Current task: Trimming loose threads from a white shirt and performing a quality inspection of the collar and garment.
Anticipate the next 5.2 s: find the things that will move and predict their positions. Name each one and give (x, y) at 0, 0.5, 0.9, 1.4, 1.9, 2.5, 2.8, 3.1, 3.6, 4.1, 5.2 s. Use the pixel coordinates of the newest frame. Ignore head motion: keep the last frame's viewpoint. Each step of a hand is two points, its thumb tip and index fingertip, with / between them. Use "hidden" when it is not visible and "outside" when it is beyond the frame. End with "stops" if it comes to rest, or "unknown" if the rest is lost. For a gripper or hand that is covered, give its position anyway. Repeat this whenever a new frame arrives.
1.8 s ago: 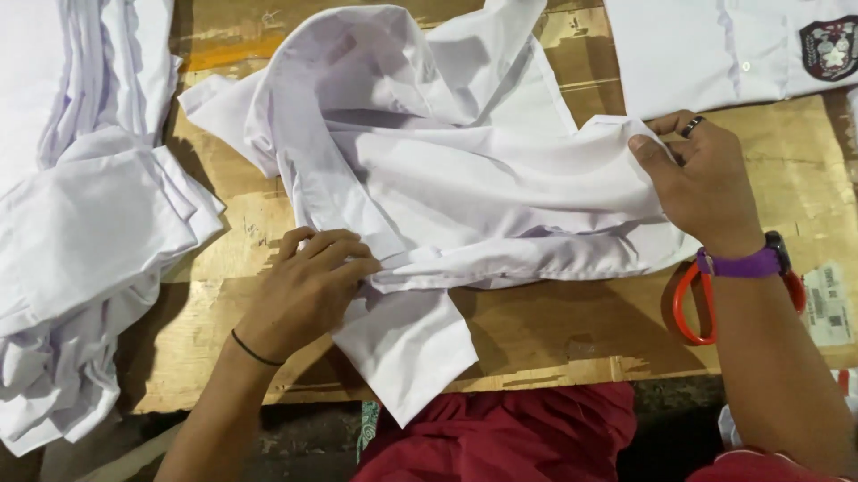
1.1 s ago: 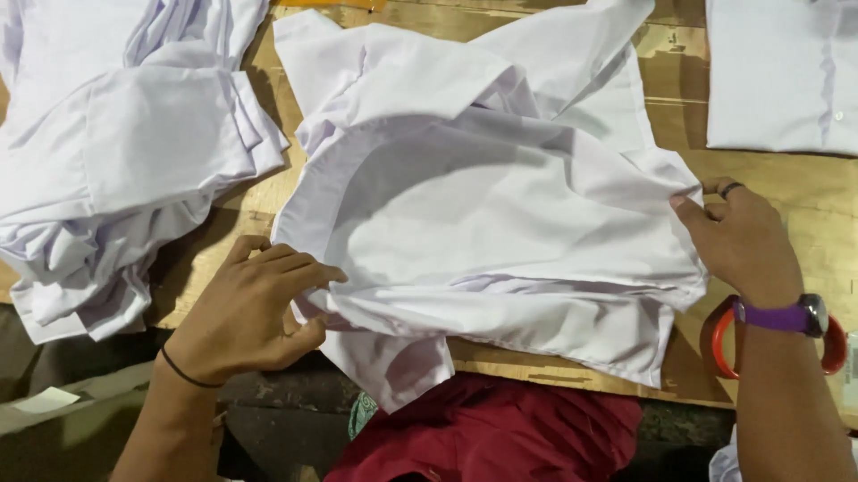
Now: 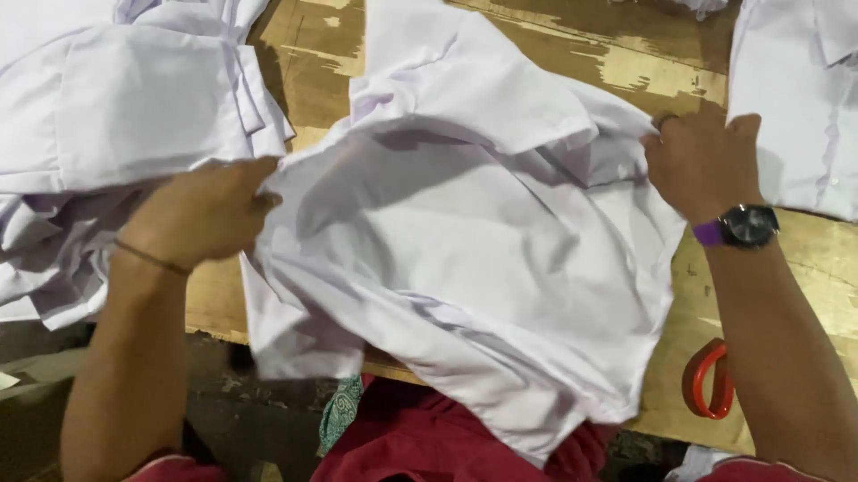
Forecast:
white short-sleeved collared shirt: (476, 228) (505, 230) (504, 230) (498, 212) (487, 215) (510, 196) (504, 196) (495, 185) (499, 191) (498, 184) (483, 178)
right hand: (653, 135)/(665, 154) (706, 318)/(712, 303) (566, 186)/(585, 140) (583, 126)/(597, 85) (538, 202)/(562, 136) (587, 164)/(618, 128) (574, 132)/(584, 90) (577, 134)/(611, 113) (554, 129)/(547, 107) (522, 170)/(536, 113) (440, 312)/(408, 258)

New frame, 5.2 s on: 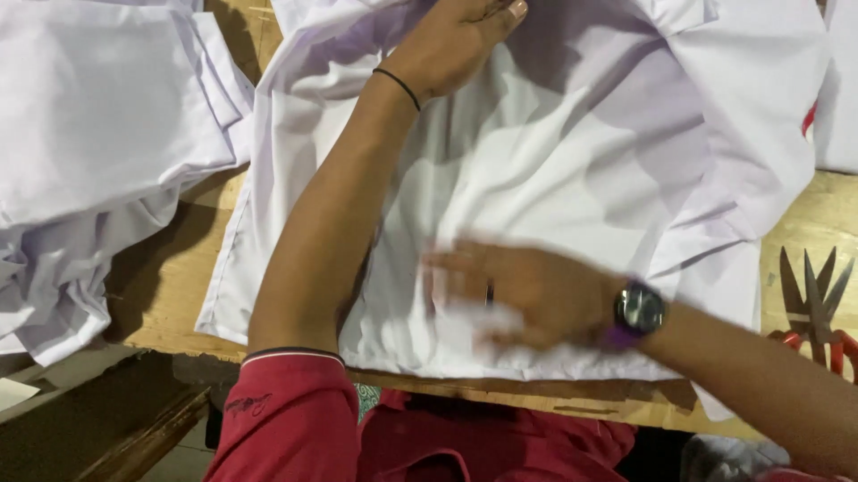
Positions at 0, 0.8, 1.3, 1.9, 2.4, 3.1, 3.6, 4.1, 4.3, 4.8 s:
white short-sleeved collared shirt: (516, 154) (552, 202) (516, 212) (534, 221) (550, 238) (525, 228) (531, 229) (532, 228) (526, 215) (519, 232)
left hand: (523, 8)/(532, 7) (530, 70)/(548, 59) (382, 232)/(367, 170) (387, 294)/(345, 223) (411, 314)/(361, 252) (414, 352)/(355, 294) (415, 352)/(408, 320) (444, 345)/(447, 340) (454, 426)/(450, 433) outside/(485, 480)
right hand: (473, 331)/(429, 260) (456, 372)/(428, 308) (478, 419)/(448, 368) (641, 341)/(667, 275) (606, 362)/(620, 316) (546, 368)/(569, 307) (571, 370)/(587, 313) (581, 376)/(588, 318) stops

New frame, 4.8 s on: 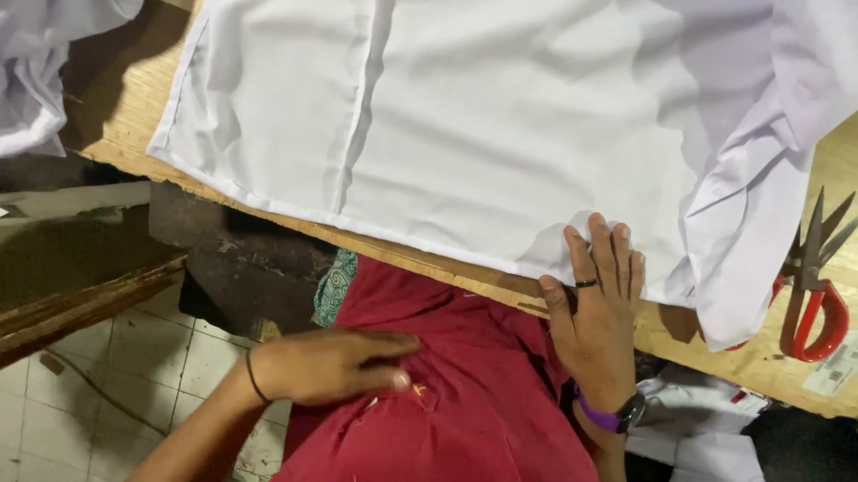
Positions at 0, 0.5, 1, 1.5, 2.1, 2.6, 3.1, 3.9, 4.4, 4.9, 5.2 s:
white short-sleeved collared shirt: (516, 60) (519, 88) (519, 88) (519, 88) (519, 88) (519, 88) (519, 88) (519, 88) (523, 47) (573, 44) (584, 47)
left hand: (400, 383)/(434, 358) (383, 310)/(401, 299) (368, 269)/(367, 270) (357, 463)/(349, 429) (379, 363)/(361, 364) (378, 365)/(357, 367) (367, 355)/(343, 359) (388, 241)/(392, 225) (398, 162)/(401, 165) (280, 178)/(202, 122) (599, 384)/(601, 390)
right hand: (549, 281)/(570, 230) (510, 329)/(507, 314) (478, 319)/(476, 310) (635, 385)/(665, 389) (595, 374)/(587, 361) outside outside (606, 366)/(594, 370) (635, 315)/(629, 309) (720, 314)/(782, 307) (739, 290)/(756, 282)

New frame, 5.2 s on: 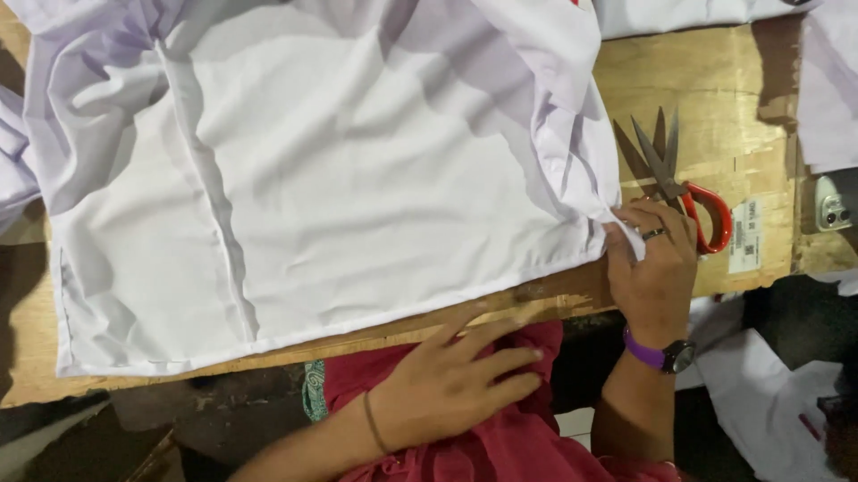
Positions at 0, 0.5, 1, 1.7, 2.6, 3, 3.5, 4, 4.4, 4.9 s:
white short-sleeved collared shirt: (349, 120) (360, 129) (351, 113) (357, 115) (393, 124) (387, 121) (370, 128) (376, 121) stops
left hand: (520, 371)/(526, 375) (518, 298)/(537, 240) (306, 204)/(268, 136) (216, 108)/(169, 48) (345, 76)/outside (345, 77)/outside (327, 77)/outside outside outside outside
right hand: (611, 224)/(621, 210) (648, 238)/(628, 226) (515, 212)/(535, 157) (459, 77)/(483, 11) (434, 11)/outside outside (393, 86)/(380, 71) outside outside outside

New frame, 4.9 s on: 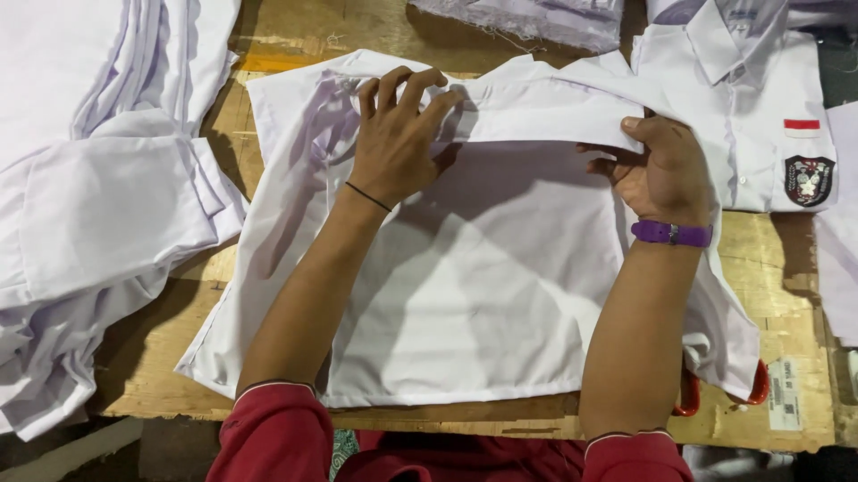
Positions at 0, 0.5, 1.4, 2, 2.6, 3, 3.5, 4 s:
white short-sleeved collared shirt: (469, 234) (475, 237) (481, 236) (478, 235) (482, 240) (483, 235) (500, 250) (493, 243)
left hand: (448, 141)/(455, 101) (439, 106)/(444, 110) (438, 122)/(441, 124) (456, 149)/(462, 143) (452, 136)/(457, 138) (594, 469)/(599, 449) (523, 246)/(548, 200) (357, 95)/(365, 61)
right hand: (624, 125)/(608, 126) (604, 160)/(601, 206) (610, 147)/(595, 176) (614, 143)/(600, 173) (618, 141)/(602, 175) (607, 145)/(592, 167) (637, 124)/(619, 154) (720, 97)/(687, 117)

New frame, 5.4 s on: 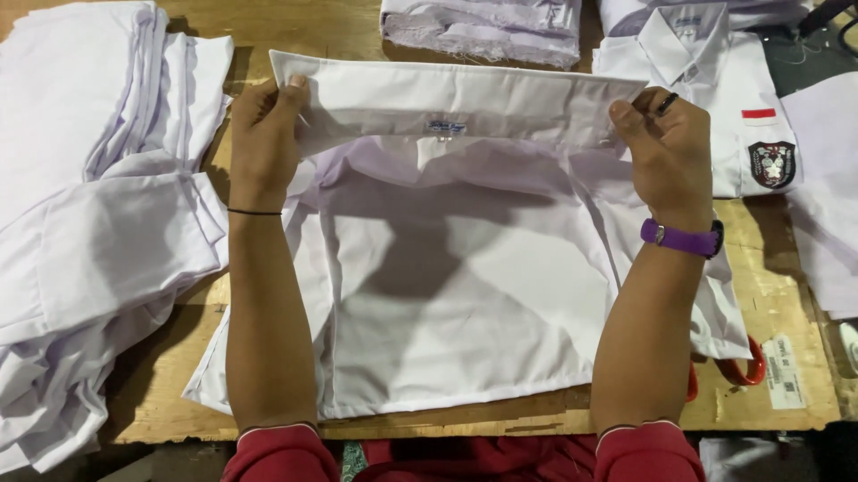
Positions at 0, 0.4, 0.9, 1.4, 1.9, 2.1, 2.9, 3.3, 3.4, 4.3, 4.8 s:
white short-sleeved collared shirt: (463, 241) (466, 240) (468, 247) (461, 246) (470, 245) (469, 253) stops
left hand: (301, 75)/(289, 126) (295, 80)/(285, 64) (344, 127)/(325, 82) (336, 110)/(324, 102) (346, 134)/(329, 118) (408, 155)/(392, 100) (470, 176)/(459, 169) (462, 187)/(458, 180) (457, 185)/(453, 182) (393, 152)/(379, 156) (392, 150)/(357, 141)
right hand: (614, 100)/(623, 134) (627, 101)/(664, 87) (603, 138)/(617, 102) (611, 122)/(622, 117) (619, 119)/(628, 115) (610, 134)/(617, 123) (519, 176)/(518, 148) (506, 176)/(503, 171) (502, 173)/(501, 169) (559, 165)/(565, 156) (591, 137)/(609, 128)

